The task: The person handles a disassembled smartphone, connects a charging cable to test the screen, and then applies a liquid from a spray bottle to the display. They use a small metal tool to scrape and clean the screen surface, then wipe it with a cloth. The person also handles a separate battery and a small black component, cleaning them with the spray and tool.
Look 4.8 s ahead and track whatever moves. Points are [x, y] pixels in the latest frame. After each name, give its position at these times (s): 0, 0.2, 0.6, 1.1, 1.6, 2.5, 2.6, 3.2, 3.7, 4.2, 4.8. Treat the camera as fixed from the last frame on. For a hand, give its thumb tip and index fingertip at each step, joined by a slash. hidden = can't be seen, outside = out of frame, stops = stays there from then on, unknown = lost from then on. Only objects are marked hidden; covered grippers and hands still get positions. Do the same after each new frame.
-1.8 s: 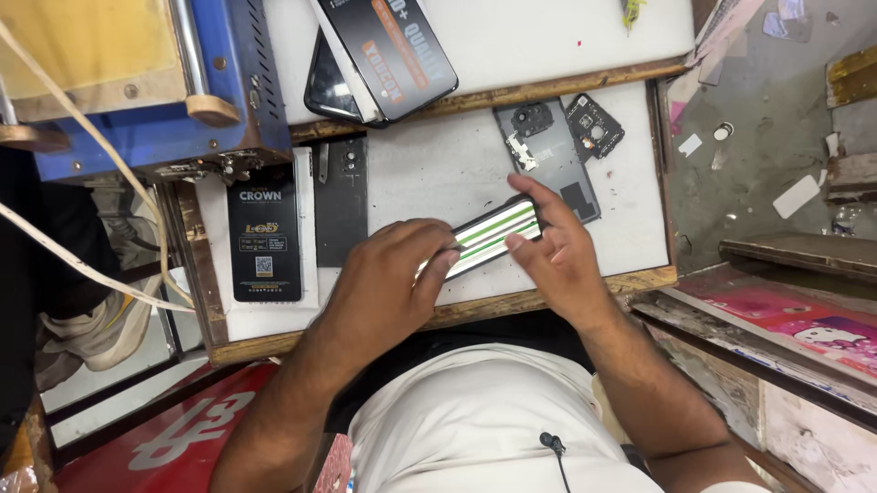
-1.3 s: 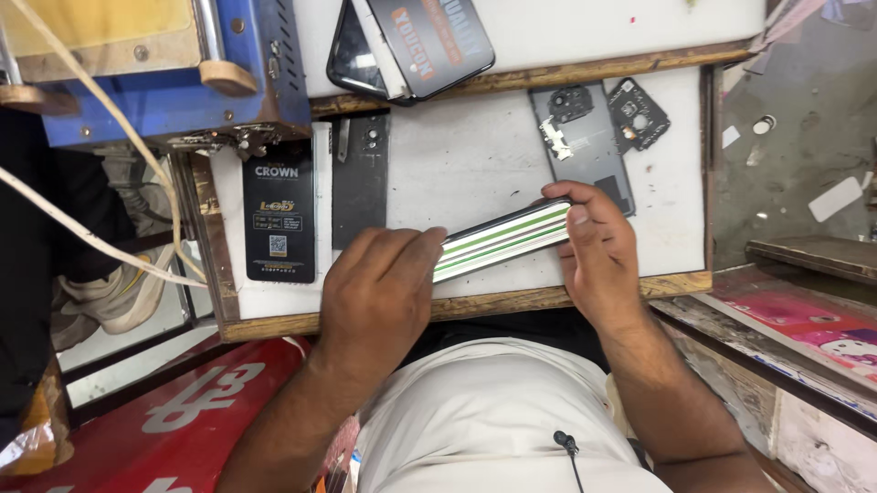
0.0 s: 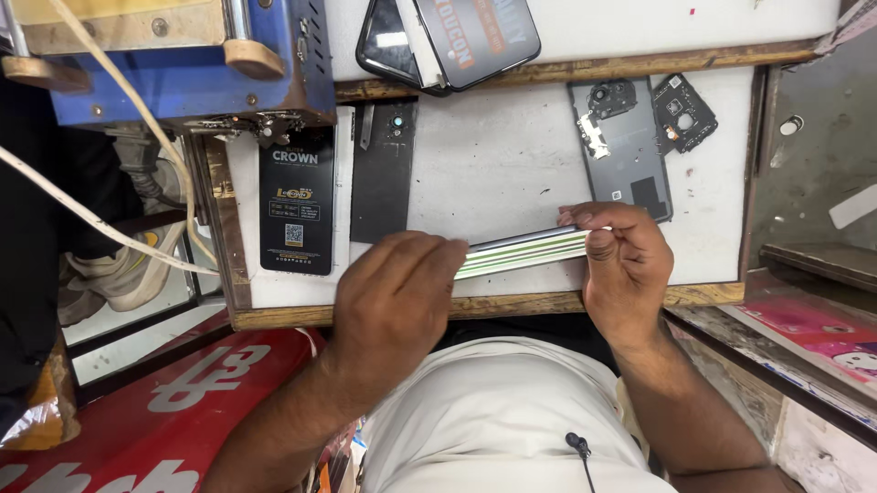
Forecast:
smartphone with striped display: [514, 252] [513, 255] [515, 254] [514, 254] [510, 258] [517, 257] [517, 254] [535, 250] [523, 249] [516, 252] [528, 246]
small razor blade: hidden [480, 256] [484, 258] hidden hidden hidden hidden hidden hidden [508, 230] hidden
left hand: [446, 257]/[460, 237] [460, 266]/[469, 250] [469, 265]/[473, 252] [464, 260]/[473, 248] [462, 270]/[471, 259] [487, 258]/[494, 241] [485, 261]/[504, 240] [500, 249]/[512, 227] [495, 247]/[508, 232] [500, 238]/[494, 235] [495, 261]/[500, 259]
right hand: [592, 234]/[586, 225] [593, 235]/[588, 229] [593, 236]/[589, 229] [591, 241]/[586, 237] [589, 240]/[582, 235] [588, 241]/[577, 230] [586, 238]/[578, 223] [579, 241]/[578, 216] [580, 244]/[595, 240] [578, 241]/[593, 238] [574, 235]/[592, 234]

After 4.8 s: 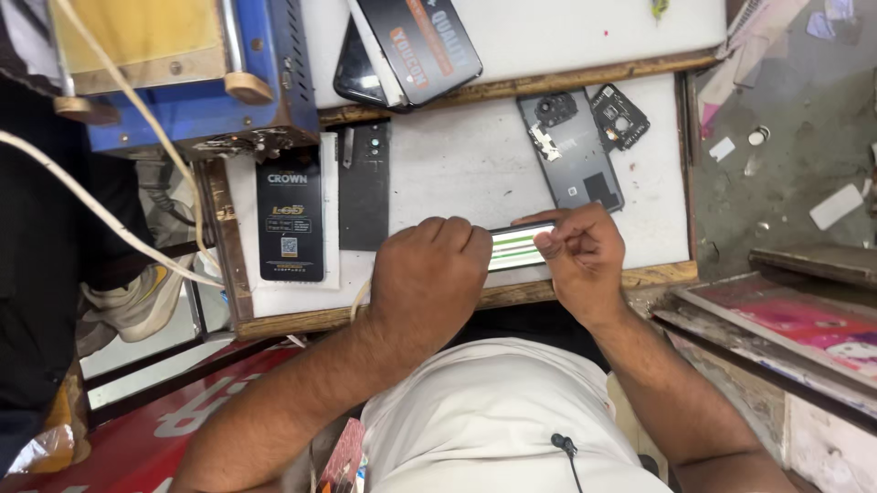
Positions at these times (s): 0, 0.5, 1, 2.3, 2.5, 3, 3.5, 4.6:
smartphone with striped display: [502, 248] [496, 252] [491, 255] [475, 248] [475, 241] [475, 248] [470, 249] [477, 249]
clear spray bottle: hidden hidden hidden outside [371, 244] [384, 319] [401, 295] [448, 286]
small razor blade: hidden hidden [442, 221] [430, 199] stops
left hand: [467, 259]/[470, 256] [457, 254]/[459, 248] [436, 233]/[451, 211] [487, 38]/outside [388, 283]/[307, 139] [407, 337]/[377, 223] [429, 303]/[389, 242] [468, 291]/[443, 233]
right hand: [541, 235]/[557, 232] [542, 238]/[556, 237] [543, 236]/[547, 223] [518, 240]/[523, 209] [520, 237]/[521, 206] [520, 245]/[528, 209] [520, 244]/[530, 209] [524, 249]/[536, 214]

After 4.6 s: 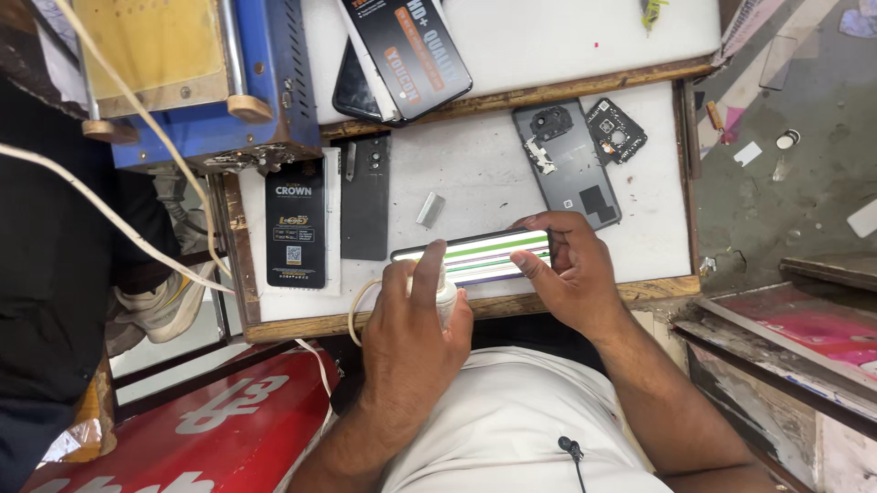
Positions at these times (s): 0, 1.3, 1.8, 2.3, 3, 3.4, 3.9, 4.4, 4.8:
clear spray bottle: [441, 296] outside hidden hidden hidden hidden hidden hidden hidden
left hand: [462, 300]/[435, 244] outside unknown
right hand: [518, 259]/[530, 225] [539, 241]/[531, 216] [547, 238]/[532, 212] [492, 292]/[504, 219] [479, 290]/[489, 234] [493, 282]/[530, 187] [517, 256]/[519, 223] stops

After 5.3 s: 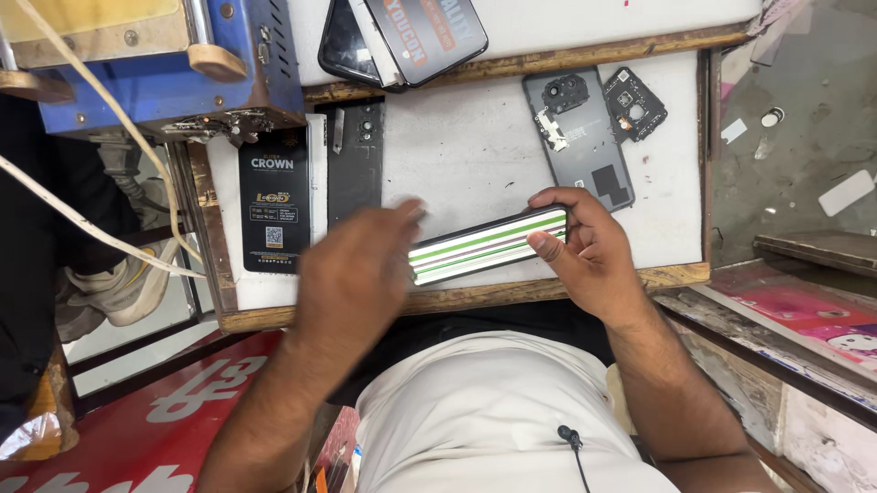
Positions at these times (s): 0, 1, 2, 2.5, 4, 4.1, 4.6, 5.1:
smartphone with striped display: [486, 246] [555, 216] [519, 218] [519, 203] [508, 252] [494, 241] [506, 224] [525, 227]
white charging cable: hidden [460, 321] [300, 348] stops
left hand: [413, 228]/[418, 204] [469, 359]/[459, 311] [494, 265]/[463, 206] [471, 246]/[479, 225] [499, 256]/[505, 218] [484, 268]/[474, 208] [510, 282]/[491, 215] [531, 292]/[512, 217]
right hand: [533, 236]/[534, 203] [630, 187]/[631, 141] [539, 257]/[591, 158] [594, 213]/[588, 121] [531, 228]/[517, 142] [505, 222]/[513, 145] [498, 262]/[529, 141] [524, 277]/[542, 143]

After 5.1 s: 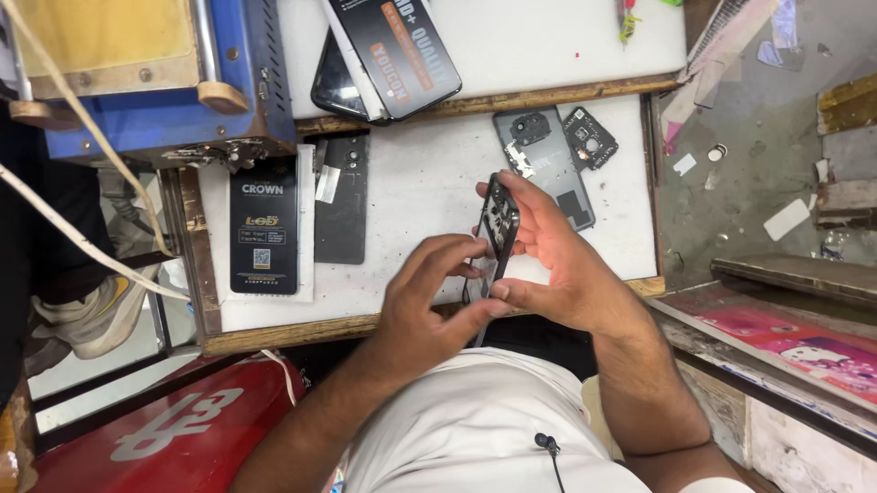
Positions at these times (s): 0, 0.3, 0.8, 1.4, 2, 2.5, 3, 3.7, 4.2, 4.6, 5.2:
smartphone with striped display: [495, 249] [486, 261] [490, 262] [480, 261] [476, 268] [489, 261] [482, 252] [493, 265] [493, 267] stops
small razor blade: [327, 183] [327, 183] [327, 183] [327, 183] [327, 183] [336, 182] [373, 206] [438, 247] [447, 242] [452, 239] [451, 246]
left hand: [503, 308]/[482, 241] [479, 285]/[480, 250] [484, 282]/[490, 262] [478, 287]/[484, 268] [479, 285]/[467, 252] [351, 198]/[333, 181] [348, 217]/[348, 198] [432, 260]/[437, 240] [431, 260]/[440, 241] [435, 254]/[442, 245] [433, 265]/[439, 259]
right hand: [496, 294]/[505, 175] [490, 306]/[492, 185] [494, 306]/[491, 184] [489, 309]/[480, 190] [489, 315]/[475, 199] [528, 249]/[545, 209] [534, 254]/[544, 229] [531, 263]/[544, 239] [534, 266]/[544, 243] [531, 274]/[546, 247] [529, 274]/[545, 249]

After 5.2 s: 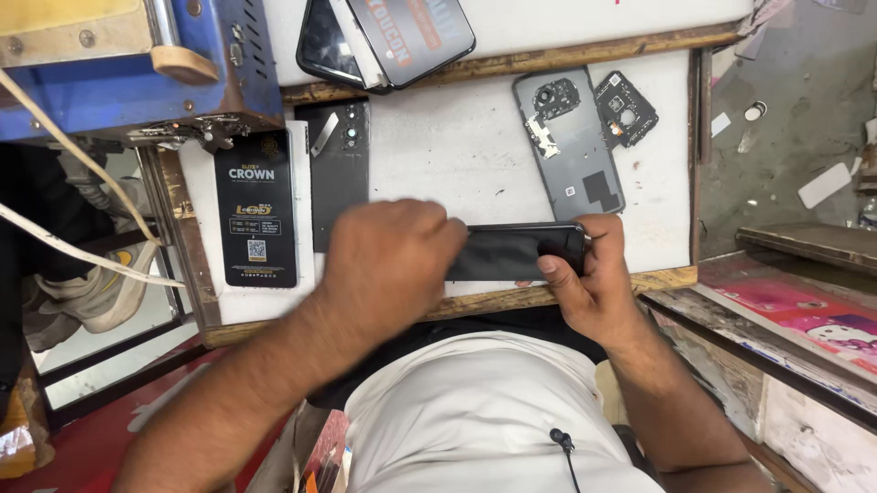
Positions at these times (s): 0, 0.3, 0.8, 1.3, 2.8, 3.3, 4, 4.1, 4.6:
smartphone with striped display: [500, 253] [501, 255] [494, 257] [495, 257] [469, 199] [468, 203] [471, 208] [468, 210] [459, 221]
small razor blade: [461, 234] [460, 238] [455, 249] [451, 262] hidden hidden hidden hidden [461, 223]
left hand: [439, 249]/[446, 243] [451, 237]/[446, 235] [434, 272]/[438, 263] [440, 267]/[428, 259] [428, 214]/[433, 192] [449, 210]/[446, 200] [447, 222]/[452, 214] [442, 227]/[453, 213] [446, 210]/[438, 208]
right hand: [546, 259]/[566, 232] [548, 263]/[568, 238] [540, 263]/[558, 242] [544, 271]/[565, 245] [497, 201]/[526, 150] [502, 194]/[514, 167] [496, 204]/[514, 178] [496, 205]/[512, 182] [493, 223]/[506, 191]

